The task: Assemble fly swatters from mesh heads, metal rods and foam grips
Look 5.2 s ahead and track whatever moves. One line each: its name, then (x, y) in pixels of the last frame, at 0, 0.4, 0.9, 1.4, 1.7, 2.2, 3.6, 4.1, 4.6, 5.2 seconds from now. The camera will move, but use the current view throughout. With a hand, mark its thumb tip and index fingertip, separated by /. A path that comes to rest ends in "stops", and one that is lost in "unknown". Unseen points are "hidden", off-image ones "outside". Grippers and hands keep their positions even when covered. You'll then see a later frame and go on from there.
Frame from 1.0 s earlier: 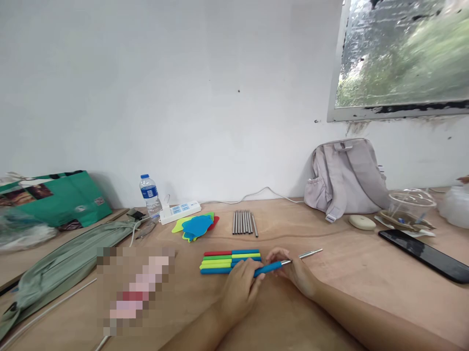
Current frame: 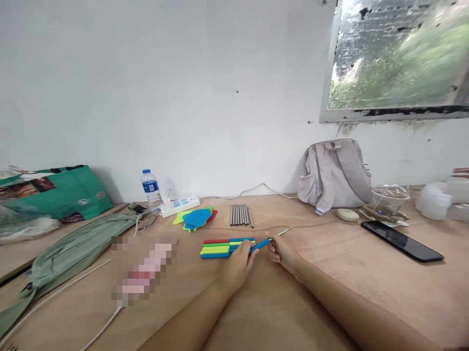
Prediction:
telescopic metal rod: (281, 233) (283, 245) (284, 251) (289, 234) (301, 227) (295, 209) (261, 228) (266, 235) (264, 237) (261, 234)
blue foam grip: (259, 246) (266, 254) (270, 258) (271, 248) (274, 245) (288, 237) (283, 234) (288, 237) (286, 239) (280, 238)
blue mesh swatter head: (197, 217) (197, 217) (197, 217) (197, 217) (197, 217) (198, 218) (227, 230) (229, 233) (231, 233) (230, 228)
left hand: (256, 251)/(257, 251) (264, 259)/(262, 260) (269, 263)/(267, 267) (267, 257)/(265, 259) (230, 235)/(232, 228) (197, 230)/(202, 220) (217, 225)/(217, 223) (233, 234)/(222, 219) (236, 235)/(225, 218) (236, 232)/(231, 213)
right hand: (269, 232)/(272, 244) (283, 231)/(287, 242) (286, 234)/(290, 247) (272, 236)/(277, 246) (271, 236)/(276, 246) (284, 231)/(289, 235) (277, 237)/(271, 231) (279, 239)/(275, 235) (276, 241)/(274, 240) (270, 237)/(267, 236)

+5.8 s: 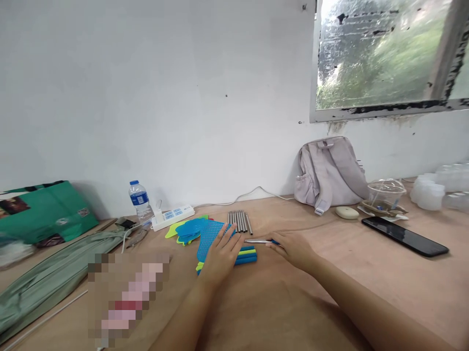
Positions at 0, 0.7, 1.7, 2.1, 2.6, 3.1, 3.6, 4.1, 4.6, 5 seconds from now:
telescopic metal rod: (258, 242) (253, 238) (275, 252) (270, 246) (267, 242) (266, 241) (263, 237) (248, 241) (239, 240) (239, 241)
blue foam grip: (276, 243) (280, 239) (322, 252) (326, 238) (329, 235) (329, 232) (341, 226) (342, 227) (330, 235) (340, 229)
blue mesh swatter head: (212, 240) (193, 236) (215, 247) (195, 247) (190, 238) (185, 242) (164, 248) (123, 254) (103, 254) (91, 263)
left hand: (236, 247)/(246, 240) (220, 242)/(229, 239) (247, 253)/(250, 256) (230, 252)/(232, 255) (223, 250)/(226, 253) (218, 248)/(223, 250) (194, 251)/(199, 252) (161, 259)/(166, 259) (218, 247)/(225, 239) (204, 245)/(213, 242)
right hand: (268, 245)/(267, 245) (273, 241)/(272, 241) (267, 253)/(270, 259) (275, 246)/(276, 249) (279, 242)/(280, 245) (279, 239)/(280, 241) (294, 231)/(297, 236) (299, 234)/(301, 239) (290, 237)/(293, 240) (299, 232)/(304, 238)

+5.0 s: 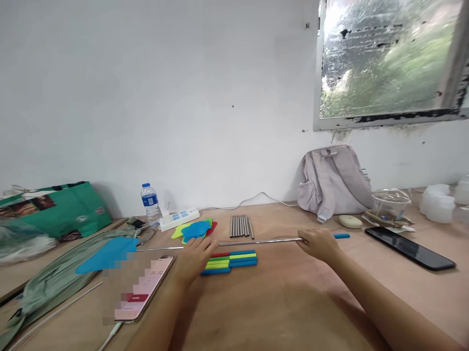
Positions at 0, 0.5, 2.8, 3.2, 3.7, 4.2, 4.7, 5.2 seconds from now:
telescopic metal rod: (240, 243) (239, 242) (250, 238) (238, 249) (246, 252) (257, 242) (320, 232) (319, 232)
blue foam grip: (339, 236) (342, 234) (305, 234) (269, 255) (268, 261) (274, 248) (334, 240) (336, 243)
blue mesh swatter head: (110, 254) (107, 251) (179, 246) (194, 245) (211, 236) (222, 231) (300, 219) (300, 220)
left hand: (208, 245)/(216, 243) (206, 244)/(213, 243) (172, 242)/(172, 239) (192, 243)/(193, 241) (208, 236)/(213, 236) (217, 240)/(217, 234) (200, 239)/(203, 232) (189, 245)/(196, 237)
right hand: (299, 238)/(305, 243) (308, 238)/(314, 243) (305, 232)/(311, 239) (274, 264)/(270, 257) (267, 265)/(264, 264) (275, 249)/(272, 249) (330, 238)/(326, 240) (319, 239)/(316, 234)

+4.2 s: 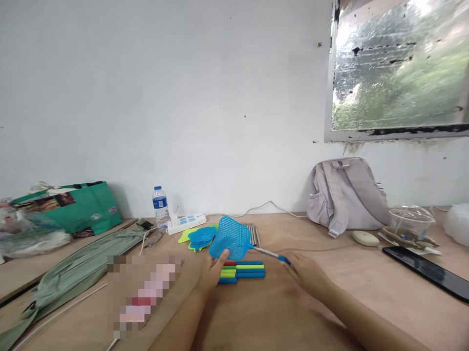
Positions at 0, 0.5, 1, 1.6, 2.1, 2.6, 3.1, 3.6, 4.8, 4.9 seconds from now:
telescopic metal rod: (267, 253) (333, 247) stops
blue foam grip: (285, 260) (347, 258) (345, 260) (339, 264) stops
blue mesh swatter head: (232, 239) (311, 231) stops
telescopic metal rod: (257, 235) (257, 235) (257, 235) (258, 236) (262, 239) (283, 229) (273, 263) (274, 270) (277, 276) (278, 275)
blue mesh swatter head: (203, 236) (203, 236) (203, 236) (203, 235) (203, 237) (221, 242) (227, 262) (226, 275) (233, 284) (233, 284)
left hand: (226, 247)/(226, 241) (208, 245)/(211, 238) (196, 251)/(203, 243) (197, 253)/(208, 235) (202, 249)/(212, 241) (224, 250)/(231, 246) (230, 252)/(229, 254) (233, 253)/(230, 260) (244, 256)/(240, 266) (245, 258)/(242, 266)
right hand: (285, 262)/(281, 262) (344, 255)/(339, 257) (332, 255)/(329, 249) (262, 246)/(261, 248) (268, 247)/(271, 246) (281, 237)/(279, 239) (292, 266)/(302, 279) (284, 271)/(295, 283) (286, 275)/(298, 285) (286, 275)/(300, 285)

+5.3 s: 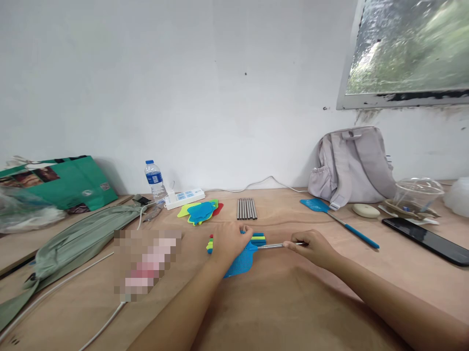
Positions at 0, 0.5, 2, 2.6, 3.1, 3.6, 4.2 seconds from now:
telescopic metal rod: (281, 246) (284, 234) (290, 241) (290, 241) (298, 235) (302, 245) (277, 221)
blue mesh swatter head: (239, 257) (240, 233) (351, 226) (347, 224) (351, 226) (353, 232) (311, 203)
blue foam grip: hidden hidden (254, 245) (256, 248) (266, 241) (274, 251) (254, 233)
left hand: (247, 229)/(244, 237) (229, 217)/(226, 212) (250, 250)/(253, 246) (258, 250)/(257, 247) (266, 241)/(263, 243) (281, 256)/(278, 249) (263, 231)/(263, 237)
right hand: (284, 244)/(302, 254) (291, 232)/(302, 243) (291, 233)/(284, 240) (290, 235)/(284, 240) (297, 232)/(291, 234) (289, 233)/(278, 241) (311, 213)/(301, 216)

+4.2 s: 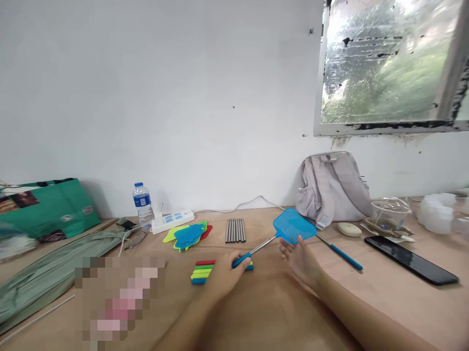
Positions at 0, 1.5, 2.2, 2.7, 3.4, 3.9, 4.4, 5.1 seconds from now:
telescopic metal rod: (262, 246) (257, 262) (257, 266) (257, 264) (259, 257) (264, 266) (250, 265) (239, 258)
blue mesh swatter head: (294, 226) (296, 256) (294, 259) (293, 258) (252, 217) (257, 224) (226, 229) (210, 227)
blue foam grip: (239, 260) (229, 268) (232, 272) (231, 270) (268, 306) (271, 317) (280, 313) (275, 301)
left hand: (249, 257)/(249, 264) (241, 269)/(241, 268) (244, 272)/(246, 270) (243, 270)/(246, 268) (263, 270)/(264, 281) (254, 258)/(254, 260) (241, 250)/(243, 252) (227, 240)/(228, 244)
right hand: (296, 236)/(287, 239) (290, 259)/(286, 254) (289, 261)/(283, 254) (287, 261)/(282, 257) (262, 247)/(257, 258) (262, 244)/(261, 259) (245, 268)/(242, 264) (242, 263)/(244, 275)

